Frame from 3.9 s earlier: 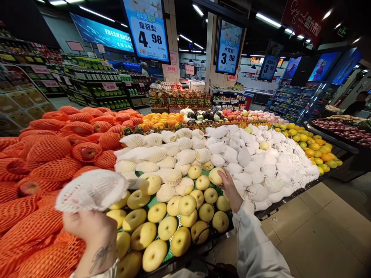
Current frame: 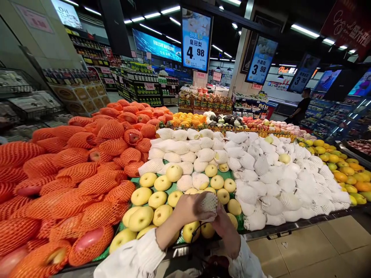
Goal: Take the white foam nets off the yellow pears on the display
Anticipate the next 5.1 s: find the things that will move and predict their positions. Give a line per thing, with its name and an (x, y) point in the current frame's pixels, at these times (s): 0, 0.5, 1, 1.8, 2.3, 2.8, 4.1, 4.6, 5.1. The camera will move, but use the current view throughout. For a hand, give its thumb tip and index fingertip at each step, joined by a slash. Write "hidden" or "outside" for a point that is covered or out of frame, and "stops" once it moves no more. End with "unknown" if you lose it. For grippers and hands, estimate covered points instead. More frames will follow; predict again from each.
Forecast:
yellow pear: (208, 205) (227, 169) (225, 170) stops
white foam net: (207, 206) (180, 209) (177, 212) hidden hidden hidden hidden hidden hidden
yellow pear: (174, 173) (174, 173) (174, 173) (174, 173) (174, 173) (174, 172) (182, 182) (177, 182) (155, 181)
yellow pear: hidden hidden hidden hidden hidden hidden (202, 165) (190, 177) (160, 184)
white foam net: hidden hidden hidden hidden hidden hidden (199, 168) (189, 181) (157, 187)
left hand: (210, 212)/(208, 197) (177, 205)/(172, 217) (174, 208)/(169, 220) (185, 206)/(189, 204) (150, 171)/(153, 169) (166, 175)/(173, 165) (181, 190)/(186, 177) (176, 173)/(185, 173) (150, 179)/(160, 175)
right hand: (215, 206)/(207, 197) (221, 172)/(229, 167) (221, 172)/(230, 168) unknown

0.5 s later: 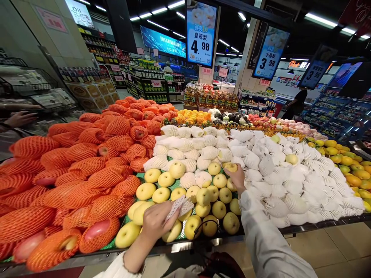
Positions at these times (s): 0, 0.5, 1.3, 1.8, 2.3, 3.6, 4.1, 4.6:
yellow pear: (177, 170) (177, 170) (177, 170) (177, 170) (177, 169) (185, 179) (180, 179) (159, 178)
yellow pear: hidden hidden hidden hidden hidden (204, 164) (192, 175) (162, 182)
white foam net: hidden hidden hidden hidden hidden (202, 166) (191, 179) (160, 184)
left hand: (178, 204)/(172, 216) (175, 207)/(170, 218) (186, 204)/(191, 202) (154, 168)/(157, 166) (169, 172)/(176, 163) (184, 187)/(189, 175) (179, 170)/(187, 171) (153, 175)/(163, 172)

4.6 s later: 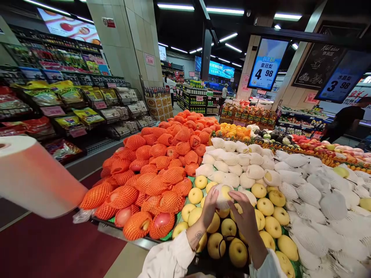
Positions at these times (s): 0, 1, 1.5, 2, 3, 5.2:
yellow pear: (225, 196) (246, 182) (234, 180) (240, 171) (240, 173) (240, 205)
white foam net: (223, 198) (190, 188) (192, 193) (214, 200) stops
white foam net: hidden hidden hidden hidden (205, 168) (202, 177)
left hand: (217, 188)/(221, 185) (182, 182)/(183, 183) (187, 188)/(187, 184) (222, 178)/(224, 180) (207, 170)/(201, 165) (213, 164)/(209, 163)
right hand: (231, 201)/(228, 194) (253, 178)/(248, 174) (232, 182)/(235, 177) (245, 166)/(241, 168) (234, 172)/(241, 171) (247, 202)/(238, 201)

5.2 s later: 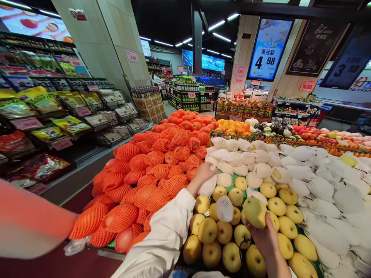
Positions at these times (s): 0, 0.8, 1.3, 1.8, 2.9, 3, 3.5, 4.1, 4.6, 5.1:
yellow pear: (255, 212) (240, 185) (233, 172) hidden (222, 181) stops
white foam net: (208, 185) (193, 197) (180, 208) (170, 222) (242, 266) (242, 261) (244, 258) (207, 233) (193, 224) (193, 220)
yellow pear: (224, 180) (228, 176) (176, 173) (163, 188) (255, 222) (255, 219) (258, 227) (243, 232) (233, 182) (230, 182)
white foam net: (224, 180) (228, 176) (175, 176) (163, 191) (255, 224) (255, 220) (256, 228) (214, 213) (197, 201) (196, 196)
left hand: (218, 168)/(214, 168) (233, 182)/(227, 175) (173, 179)/(173, 171) (159, 194)/(160, 183) (257, 224)/(251, 208) (257, 223)/(252, 206) (249, 227)/(250, 219) (204, 215)/(204, 214) (192, 204)/(193, 201) (192, 200)/(191, 199)

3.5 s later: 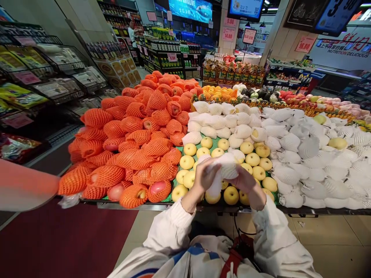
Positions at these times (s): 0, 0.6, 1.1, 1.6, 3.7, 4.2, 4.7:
white foam net: (205, 162) (205, 162) (205, 162) (205, 162) outside hidden hidden
white foam net: (214, 185) (185, 174) (172, 170) (173, 167) outside hidden hidden
yellow pear: (228, 166) (218, 173) (214, 141) (213, 143) (211, 145) stops
white foam net: (225, 165) (190, 159) (175, 152) (174, 148) outside hidden hidden
left hand: (219, 164)/(222, 161) (181, 161)/(183, 163) (170, 155)/(172, 154) (170, 151)/(171, 152) (226, 207)/(240, 207) (214, 183)/(222, 178) (202, 167)/(206, 167)
right hand: (232, 169)/(228, 165) (224, 170)/(217, 167) (209, 145)/(214, 135) (209, 148)/(209, 136) outside unknown

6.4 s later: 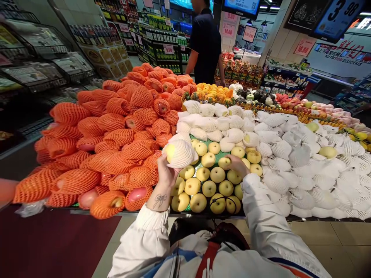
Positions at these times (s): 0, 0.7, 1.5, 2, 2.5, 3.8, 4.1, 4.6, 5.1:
yellow pear: (177, 154) (232, 178) (223, 154) (227, 152) (226, 152) (214, 148) stops
white foam net: (180, 153) (237, 181) (306, 248) hidden hidden hidden hidden hidden hidden
large yellow pear: hidden (177, 185) hidden hidden hidden (187, 176) (189, 178) (184, 176) (166, 175)
left hand: (166, 152)/(174, 147) (232, 183)/(233, 167) (229, 153)/(225, 151) (230, 152)/(226, 145) (227, 161)/(226, 146) (198, 183)/(181, 165) (198, 185)/(181, 167) (193, 182)/(177, 166) (176, 180)/(160, 166)
right hand: (223, 162)/(226, 158) (246, 179)/(245, 177) (313, 227)/(318, 226) unknown

